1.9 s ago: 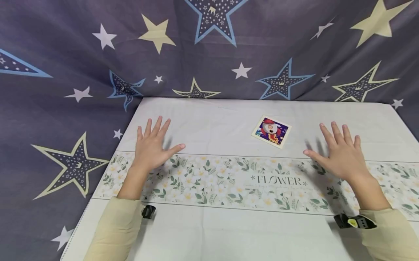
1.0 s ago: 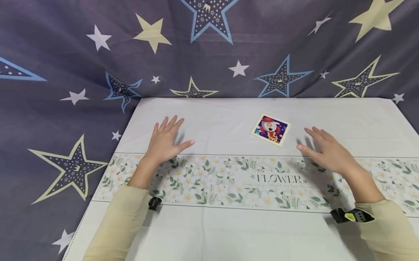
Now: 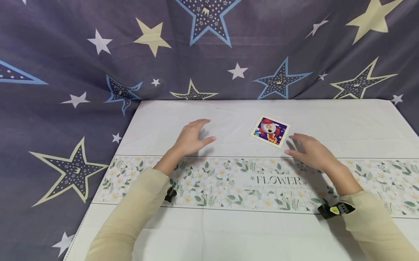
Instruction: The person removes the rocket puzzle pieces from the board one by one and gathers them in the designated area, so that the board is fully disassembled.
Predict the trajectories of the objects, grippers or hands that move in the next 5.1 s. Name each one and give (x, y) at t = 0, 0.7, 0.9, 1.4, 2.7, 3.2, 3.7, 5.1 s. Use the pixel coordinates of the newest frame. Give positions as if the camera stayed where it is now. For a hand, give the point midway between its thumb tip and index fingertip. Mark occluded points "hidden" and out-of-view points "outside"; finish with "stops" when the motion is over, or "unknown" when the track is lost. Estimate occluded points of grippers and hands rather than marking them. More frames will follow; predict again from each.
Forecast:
square wooden puzzle board: (270, 131) (270, 131) (270, 131) (271, 131) (263, 136) (253, 140) (242, 149) (241, 165)
red and purple corner puzzle piece: (266, 121) (266, 121) (266, 121) (265, 121) (257, 126) (245, 131) (234, 140) (232, 155)
purple and white edge puzzle piece: (274, 124) (274, 124) (274, 124) (273, 124) (265, 128) (253, 133) (243, 141) (241, 155)
left hand: (208, 128) (236, 126) (244, 127) (255, 129) (249, 134) (240, 141) (230, 152) (229, 169)
right hand: (282, 144) (274, 140) (273, 138) (273, 137) (266, 141) (258, 146) (249, 154) (248, 170)

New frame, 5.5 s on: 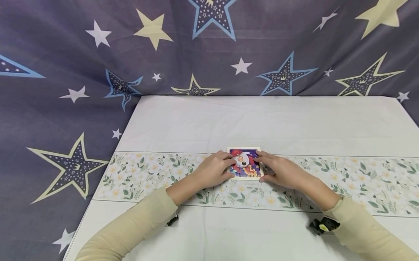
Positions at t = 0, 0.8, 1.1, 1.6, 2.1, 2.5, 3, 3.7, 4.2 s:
left hand: (232, 168) (232, 168) (232, 168) (232, 168) (231, 166) (232, 159) (233, 158) (234, 157) (232, 154)
right hand: (252, 169) (251, 169) (251, 169) (250, 169) (246, 170) (241, 170) stops

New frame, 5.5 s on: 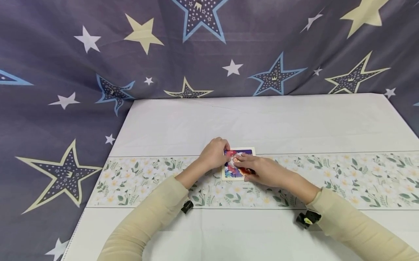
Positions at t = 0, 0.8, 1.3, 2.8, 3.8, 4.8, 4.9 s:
red and purple corner puzzle piece: (230, 154) (230, 153) (231, 152) (214, 152) (183, 146) (176, 150) (176, 151)
left hand: (226, 155) (224, 151) (223, 151) (207, 150) (176, 142) (170, 147) (170, 147)

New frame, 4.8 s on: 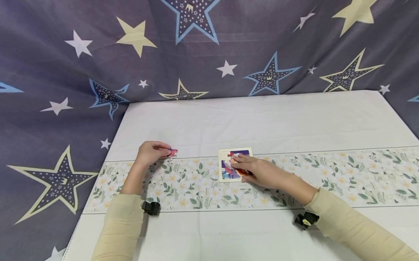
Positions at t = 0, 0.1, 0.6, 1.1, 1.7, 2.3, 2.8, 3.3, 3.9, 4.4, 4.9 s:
left hand: (166, 149) (166, 150) (166, 150) (171, 144) (203, 143) (225, 153) stops

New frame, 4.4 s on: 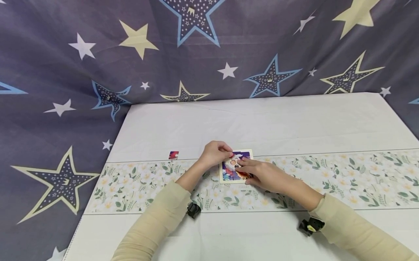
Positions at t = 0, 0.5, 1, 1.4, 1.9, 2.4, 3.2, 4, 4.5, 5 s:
purple and white edge puzzle piece: (237, 155) (237, 155) (237, 155) (226, 147) (208, 142) (196, 146) (191, 154) stops
left hand: (228, 153) (229, 154) (228, 152) (217, 145) (200, 140) (188, 144) (184, 150) stops

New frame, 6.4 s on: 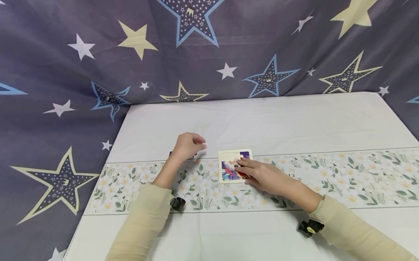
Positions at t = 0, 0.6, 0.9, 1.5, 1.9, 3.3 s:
left hand: (201, 144) (228, 151) (234, 155) (240, 157) (243, 158) (242, 153)
right hand: (235, 174) (236, 175) (238, 175) (242, 179) stops

